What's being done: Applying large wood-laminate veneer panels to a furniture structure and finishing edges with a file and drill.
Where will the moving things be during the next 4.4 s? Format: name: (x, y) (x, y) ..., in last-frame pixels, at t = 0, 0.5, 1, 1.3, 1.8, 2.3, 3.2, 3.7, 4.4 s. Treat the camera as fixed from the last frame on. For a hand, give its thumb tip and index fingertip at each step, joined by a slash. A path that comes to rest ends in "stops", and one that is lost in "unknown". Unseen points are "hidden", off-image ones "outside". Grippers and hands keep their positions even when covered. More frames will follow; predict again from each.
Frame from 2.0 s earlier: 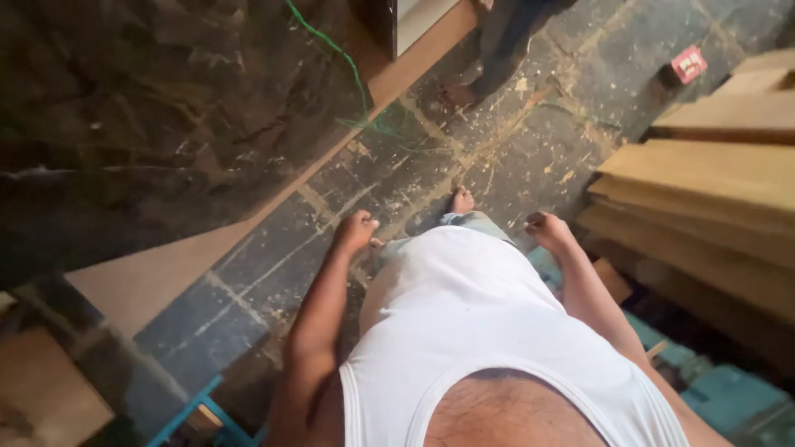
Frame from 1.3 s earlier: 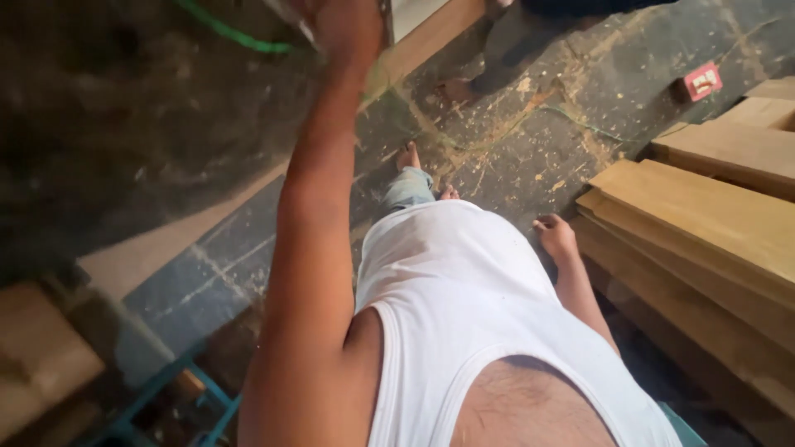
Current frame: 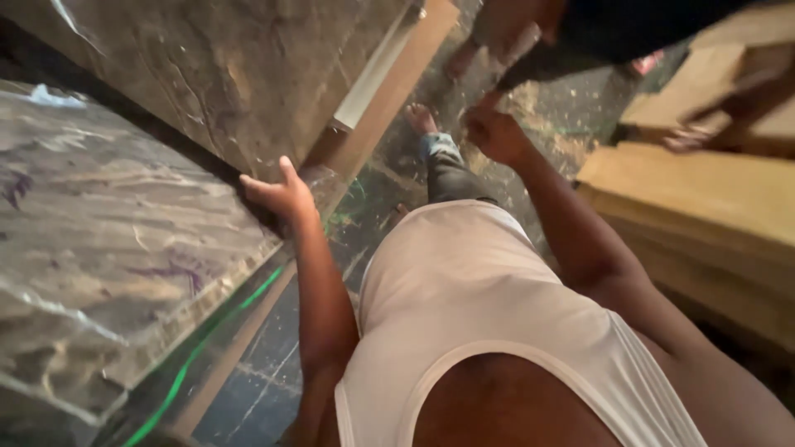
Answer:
brown marble-patterned laminated panel: (236, 56) outside outside outside outside outside outside outside outside
left hand: (284, 159)/(239, 176) (267, 162)/(232, 180) (260, 145)/(244, 166) (249, 151)/(215, 174) (307, 122)/(265, 109) (315, 124)/(288, 112) (89, 4)/outside (86, 19)/(50, 39) (242, 148)/(233, 166)
right hand: (469, 133)/(468, 123) outside outside outside outside outside unknown

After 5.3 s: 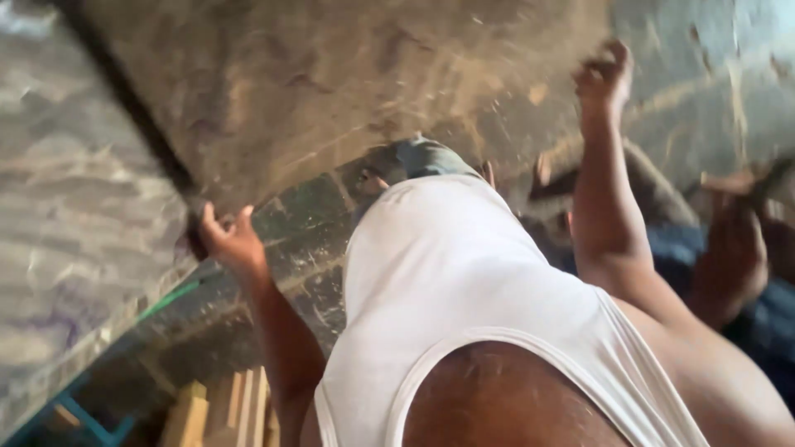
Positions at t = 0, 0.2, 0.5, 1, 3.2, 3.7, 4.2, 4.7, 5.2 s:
brown marble-patterned laminated panel: (335, 56) (315, 53) (303, 53) (303, 75) (323, 212) (323, 212) (281, 187) (287, 169) (296, 165)
metal hand plane with red handle: hidden hidden hidden hidden hidden (421, 305) (390, 301) (354, 262) (341, 254)
left hand: (250, 208)/(212, 204) (242, 205)/(211, 205) (241, 206)/(218, 208) (236, 204)/(220, 203) (490, 306)/(484, 273) (403, 353)/(404, 293) (350, 249)/(362, 223) (346, 217)/(352, 201) (343, 215)/(354, 196)
right hand: (591, 64)/(607, 41) (584, 68)/(591, 57) (592, 60)/(599, 60) (599, 51)/(601, 50) (586, 307)/(622, 287) (422, 339)/(424, 296) (390, 315)/(390, 291) (349, 276)/(355, 259) (333, 273)/(336, 256)

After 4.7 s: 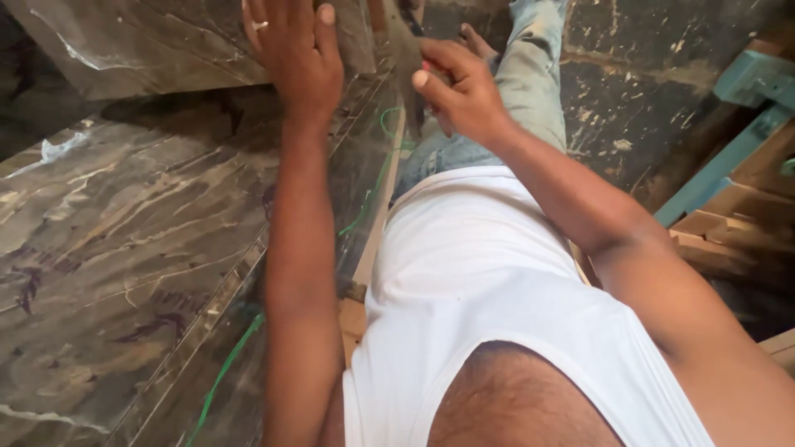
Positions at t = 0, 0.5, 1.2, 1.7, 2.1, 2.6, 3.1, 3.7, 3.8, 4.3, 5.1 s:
brown marble-patterned laminated panel: (180, 37) (183, 21) outside outside outside outside outside outside outside outside outside
metal hand plane with red handle: (410, 56) (387, 65) (385, 67) (380, 20) (381, 39) (381, 63) outside outside outside outside outside
left hand: (329, 9)/outside (323, 12)/outside (323, 14)/outside (324, 11)/outside (326, 10)/outside (324, 13)/outside (326, 15)/outside outside outside outside outside
right hand: (418, 81)/(412, 50) (396, 98)/(390, 73) (397, 93)/(400, 78) (391, 54)/(392, 22) outside (388, 103)/(384, 58) (385, 37)/outside outside outside outside outside

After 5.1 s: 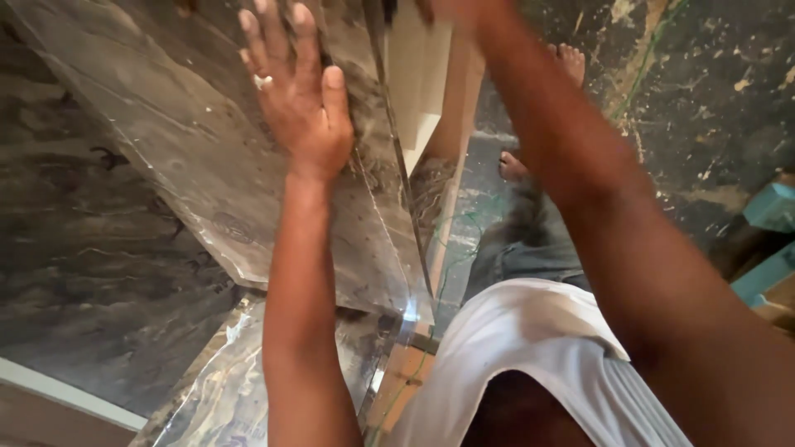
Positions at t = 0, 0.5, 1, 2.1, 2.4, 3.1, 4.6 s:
brown marble-patterned laminated panel: (236, 112) (211, 59) (193, 27) outside outside outside (183, 10)
metal hand plane with red handle: (404, 92) (399, 92) hidden outside outside outside outside
left hand: (333, 64)/(303, 17) (326, 62)/(291, 1) (333, 67)/(301, 7) (333, 72)/(302, 10) (336, 76)/(305, 15) (335, 72)/(304, 12) outside
right hand: (392, 16)/(416, 50) (412, 127)/(408, 88) outside (388, 24)/outside outside outside (563, 3)/outside

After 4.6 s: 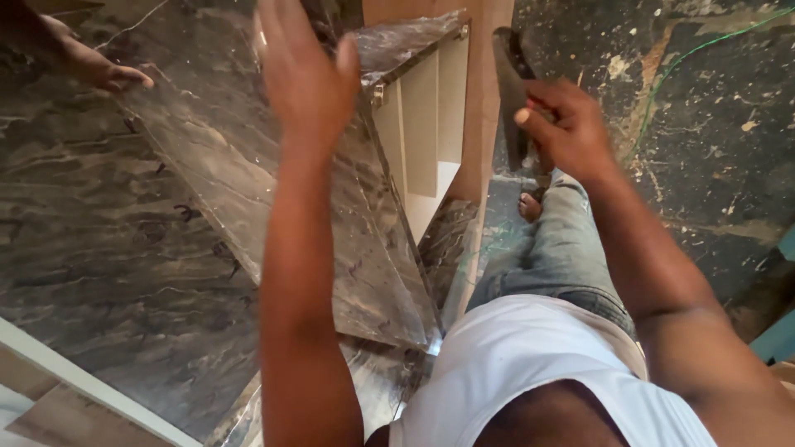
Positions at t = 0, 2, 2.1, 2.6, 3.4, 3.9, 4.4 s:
brown marble-patterned laminated panel: (261, 149) (235, 168) (250, 190) (276, 234) (335, 185) (335, 159) (319, 152)
metal hand plane with red handle: (515, 97) (483, 83) (554, 113) outside outside outside outside
left hand: (347, 40)/(299, 5) outside outside outside (490, 26)/outside (432, 71)/(391, 32) (434, 70)/(384, 20)
right hand: (522, 116)/(526, 89) (489, 89)/(495, 81) (547, 117)/(547, 101) outside outside outside outside

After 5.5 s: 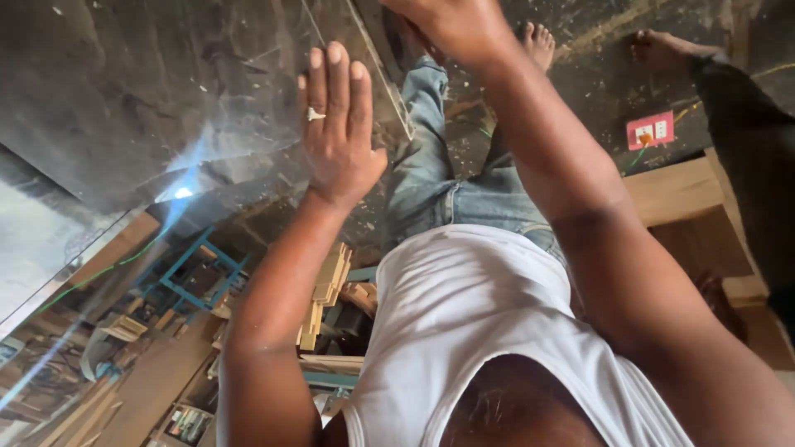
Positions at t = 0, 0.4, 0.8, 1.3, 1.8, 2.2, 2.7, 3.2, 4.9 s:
brown marble-patterned laminated panel: (174, 68) (172, 54) (160, 30) (156, 47) (89, 16) outside hidden hidden outside
metal hand plane with red handle: (400, 27) (403, 71) (442, 59) (492, 45) (391, 79) outside (385, 52) outside outside
left hand: (361, 118)/(359, 65) (358, 121)/(354, 69) (364, 121)/(360, 63) (409, 114)/(351, 48) outside outside unknown
right hand: (397, 5)/(405, 18) (423, 112)/(422, 80) outside (501, 74)/(497, 48) (410, 127)/(410, 89) outside (400, 75)/(395, 45) outside outside

